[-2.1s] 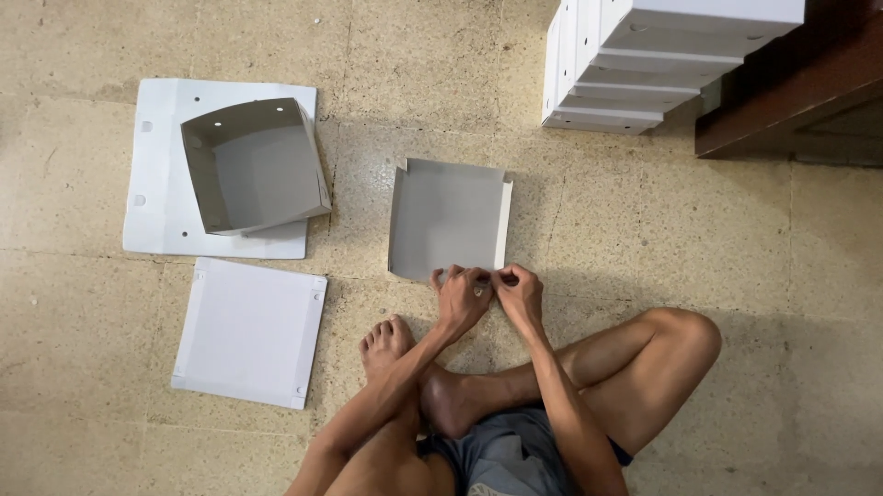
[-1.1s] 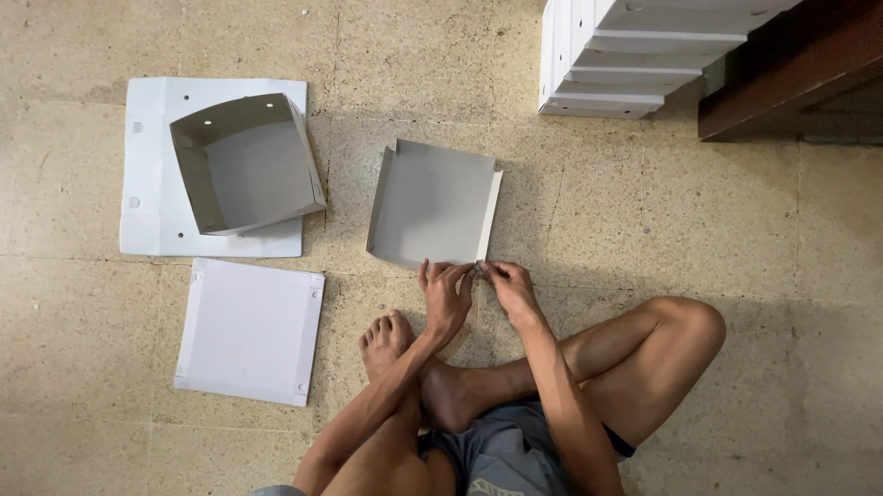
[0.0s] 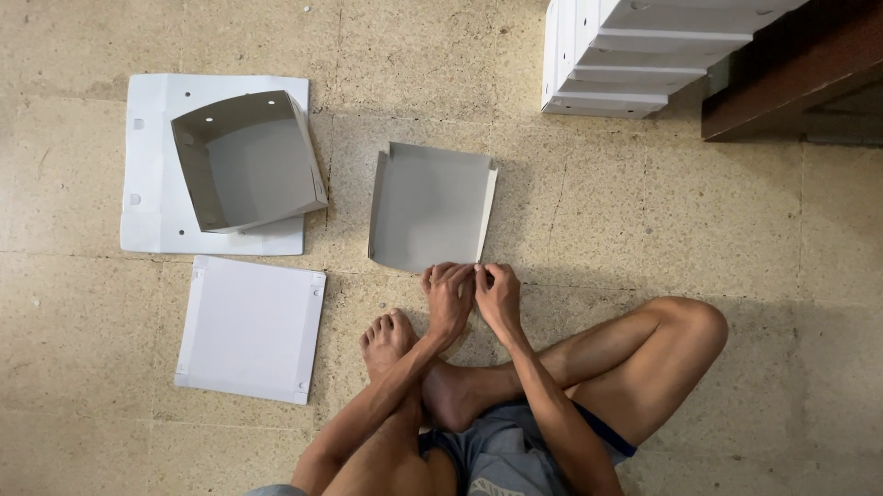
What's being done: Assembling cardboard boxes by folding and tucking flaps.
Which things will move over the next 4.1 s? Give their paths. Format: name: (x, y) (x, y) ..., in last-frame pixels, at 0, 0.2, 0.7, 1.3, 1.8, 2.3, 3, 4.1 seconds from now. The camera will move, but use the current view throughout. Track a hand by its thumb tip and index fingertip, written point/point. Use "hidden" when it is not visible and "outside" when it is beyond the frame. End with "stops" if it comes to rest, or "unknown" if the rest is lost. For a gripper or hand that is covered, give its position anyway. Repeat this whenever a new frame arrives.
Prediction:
shallow cardboard box lid: (433, 208) (427, 210) (428, 205) (438, 215) (441, 236) stops
left hand: (473, 275)/(477, 267) (470, 274)/(475, 266) (400, 252)/(389, 234) (383, 261)/(381, 264) (394, 285)/(384, 291) (394, 291)/(387, 297) (394, 293)/(386, 296) (405, 293)/(380, 276)
right hand: (481, 266)/(479, 276) (473, 264)/(477, 274) (471, 263)/(476, 273) (480, 268)/(485, 280) (491, 288)/(497, 298) (495, 291)/(501, 301) (493, 289)/(498, 299) (478, 293)/(499, 279)

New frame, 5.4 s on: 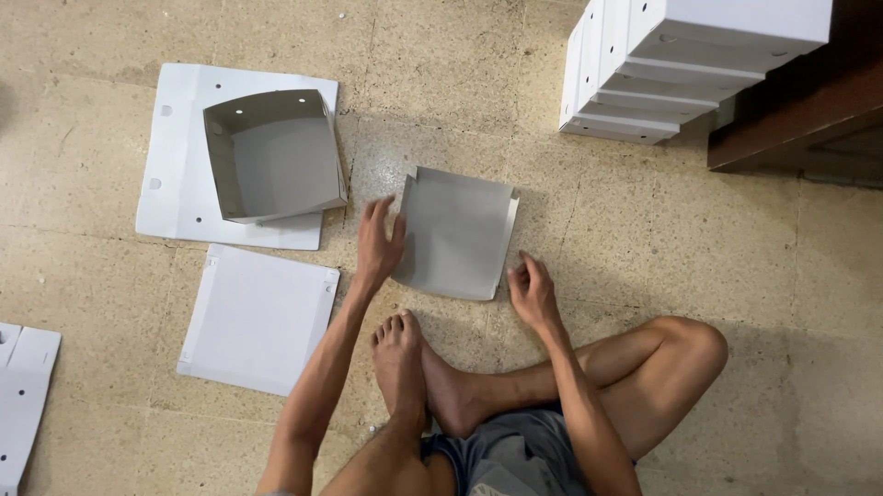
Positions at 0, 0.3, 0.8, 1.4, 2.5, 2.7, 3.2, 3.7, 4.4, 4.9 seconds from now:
shallow cardboard box lid: (454, 234) (456, 238) (454, 257) (451, 257) (442, 260) stops
left hand: (402, 215)/(394, 196) (423, 171)/(427, 164) (413, 208)/(419, 193) (507, 204)/(500, 205) (495, 229)/(496, 222) (497, 229)/(496, 223) (493, 230)/(496, 223) (497, 235)/(502, 229) (492, 235)/(498, 223) (396, 195)/(398, 200)
right hand: (509, 271)/(519, 257) (509, 225)/(519, 211) (511, 230)/(514, 218) (509, 232)/(511, 221) (505, 223)/(501, 225) (506, 222)/(502, 224) (504, 224)/(498, 228) (509, 224)/(501, 224) (498, 227)/(499, 220) (489, 223)/(493, 211)

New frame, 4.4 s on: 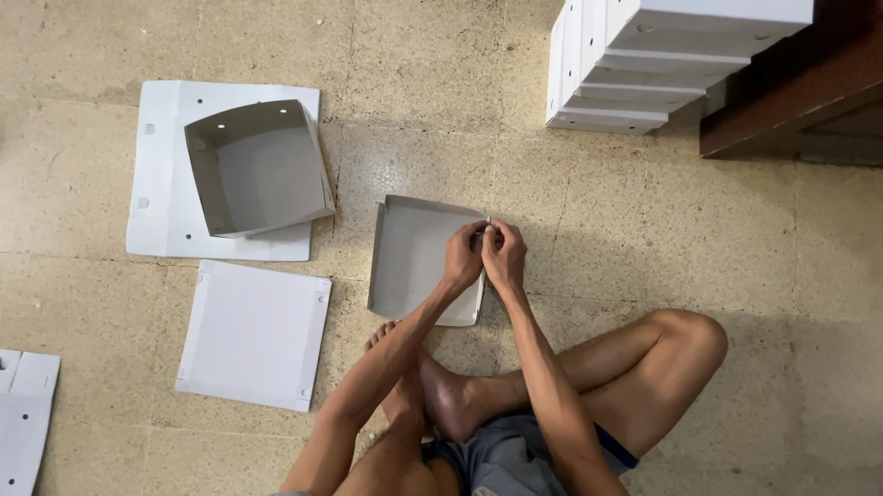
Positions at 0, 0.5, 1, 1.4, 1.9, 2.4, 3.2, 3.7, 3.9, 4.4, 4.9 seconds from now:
shallow cardboard box lid: (428, 262) (430, 264) (424, 251) (462, 248) (454, 262) (459, 238) (455, 229) (450, 220) stops
left hand: (484, 238)/(489, 225) (383, 202)/(387, 207) (420, 180)/(425, 176) (523, 216)/(531, 220) (528, 268)/(525, 265) (503, 300)/(509, 287) (496, 291)/(494, 295) (480, 279)/(481, 285) stops
right hand: (488, 229)/(489, 222) (479, 226)/(483, 214) (493, 256)/(494, 250) (529, 233)/(537, 217) (529, 270)/(529, 273) (511, 291)/(509, 293) (502, 284)/(497, 293) (493, 282)/(488, 289) stops

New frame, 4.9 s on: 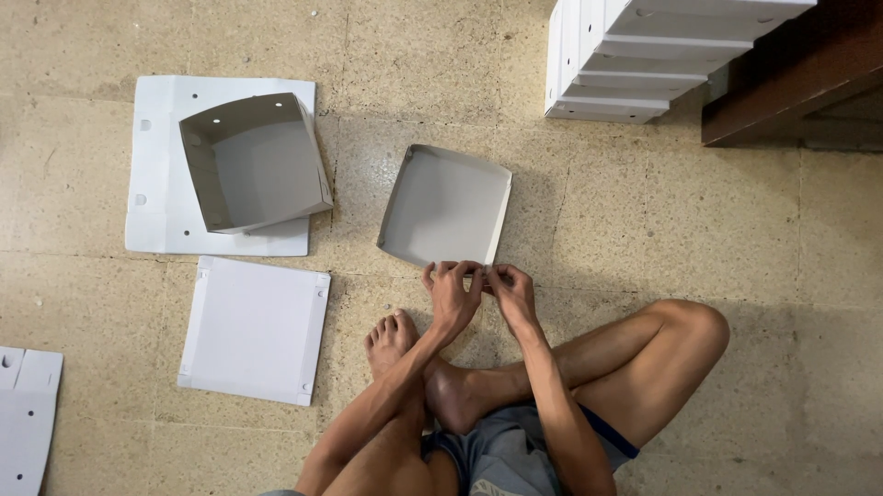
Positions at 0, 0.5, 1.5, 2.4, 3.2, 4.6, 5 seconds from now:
shallow cardboard box lid: (444, 208) (442, 207) (444, 220) (447, 226) (450, 227) (451, 219) (462, 217)
left hand: (476, 269)/(480, 270) (475, 274)/(479, 268) (390, 251)/(364, 232) (394, 270)/(395, 270) (394, 271)/(397, 272) (400, 273)/(397, 259) (422, 277)/(394, 247)
right hand: (486, 267)/(483, 272) (487, 273)/(482, 275) (490, 271)/(494, 282) (493, 272)/(498, 278) (496, 273)/(501, 281) (489, 275)/(505, 278) (511, 277)/(535, 256)

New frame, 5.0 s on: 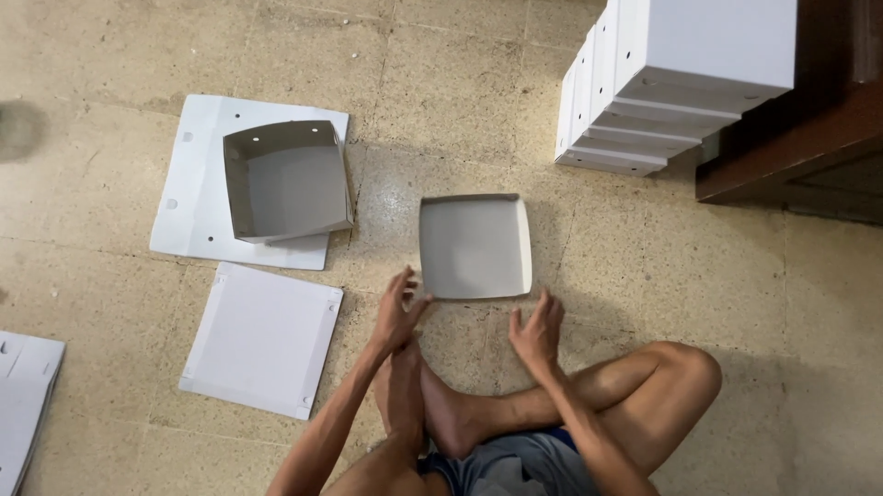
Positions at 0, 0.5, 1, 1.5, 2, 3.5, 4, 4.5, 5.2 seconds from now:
shallow cardboard box lid: (475, 247) (471, 246) (470, 245) (471, 243) (458, 239) (463, 236) (463, 235) (467, 233) (466, 242)
left hand: (433, 298)/(408, 269) (430, 292)/(423, 272) (426, 291)/(420, 273) (414, 281)/(402, 259) (437, 301)/(407, 258) (440, 284)/(414, 257) (436, 287)/(410, 257) (435, 280)/(414, 259) (414, 279)/(406, 290)
right hand: (516, 307)/(538, 289) (509, 299)/(515, 281) (508, 298)/(513, 279) (496, 311)/(508, 293) (495, 300)/(509, 282) (487, 288)/(507, 272) (491, 290)/(510, 271) (494, 291)/(510, 275) (503, 293)/(511, 305)

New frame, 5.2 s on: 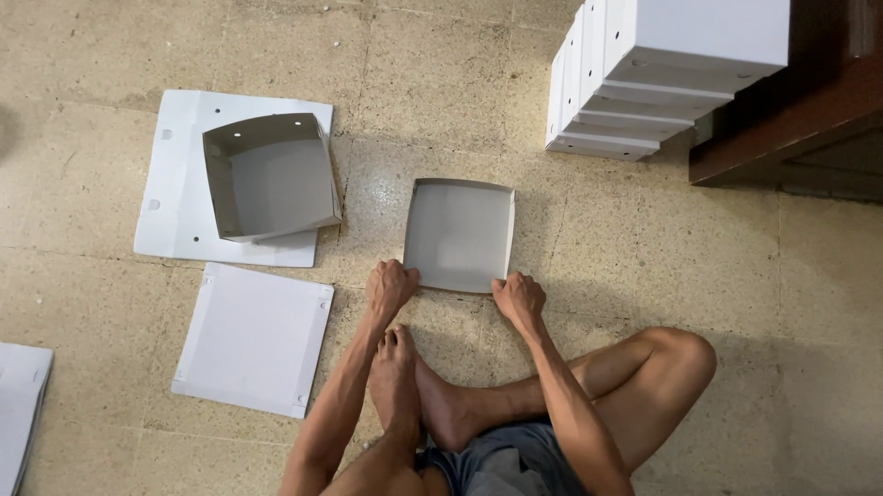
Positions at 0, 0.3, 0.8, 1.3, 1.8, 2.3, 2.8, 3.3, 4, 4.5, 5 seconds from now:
shallow cardboard box lid: (459, 236) (460, 238) (462, 231) (462, 234) (466, 216) (465, 213) (464, 208) (463, 211) (486, 223) (523, 218) (535, 269)
deep open cardboard box with holes: (272, 176) (272, 176) (272, 176) (272, 176) (272, 176) (272, 176) (272, 176) (272, 176) (272, 176) (272, 176) (336, 214)
left hand: (407, 275)/(400, 286) (412, 273)/(394, 287) (417, 274)/(412, 258) (409, 261)/(389, 234) (439, 276)/(407, 245) (418, 260)/(412, 243) (411, 257)/(407, 240) (413, 253)/(417, 254) (437, 291)/(438, 289) (442, 296)/(438, 271) (396, 262)/(398, 247)
right hand: (499, 286)/(508, 297) (496, 284)/(516, 297) (490, 282)/(511, 284) (481, 299)/(497, 304) (499, 279)/(518, 251) (501, 265)/(508, 246) (502, 268)/(516, 244) (502, 265)/(502, 265) (558, 244)/(528, 229) (530, 235)/(500, 227) (570, 269)/(538, 265)

